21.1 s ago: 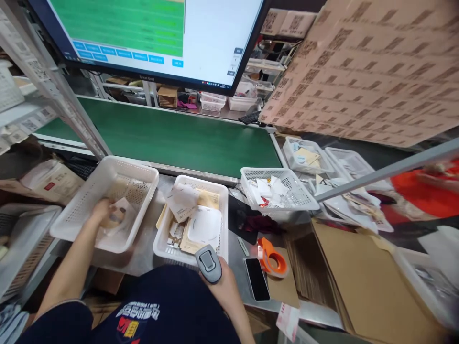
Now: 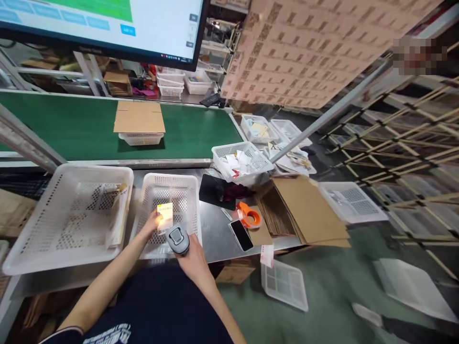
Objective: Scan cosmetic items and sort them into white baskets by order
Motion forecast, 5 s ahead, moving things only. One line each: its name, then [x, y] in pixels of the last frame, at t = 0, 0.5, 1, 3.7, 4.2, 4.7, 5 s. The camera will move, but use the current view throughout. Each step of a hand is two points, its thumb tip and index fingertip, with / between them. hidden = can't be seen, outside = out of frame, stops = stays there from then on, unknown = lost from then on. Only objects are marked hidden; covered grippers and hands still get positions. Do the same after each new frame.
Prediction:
grey handheld barcode scanner: [177, 240] [196, 247] [185, 236] hidden [190, 205] [201, 200] [191, 197]
small labelled cosmetic packet: [165, 215] [177, 221] [177, 221] hidden hidden hidden hidden
bunch of white and tan sachets: [118, 216] [120, 208] [107, 211] hidden [138, 194] [170, 210] [165, 210]
left hand: [165, 215]/[167, 210] [124, 212]/[121, 206] [101, 214]/[90, 207] unknown
right hand: [177, 252]/[178, 243] [194, 258]/[195, 256] [187, 247]/[186, 241] unknown

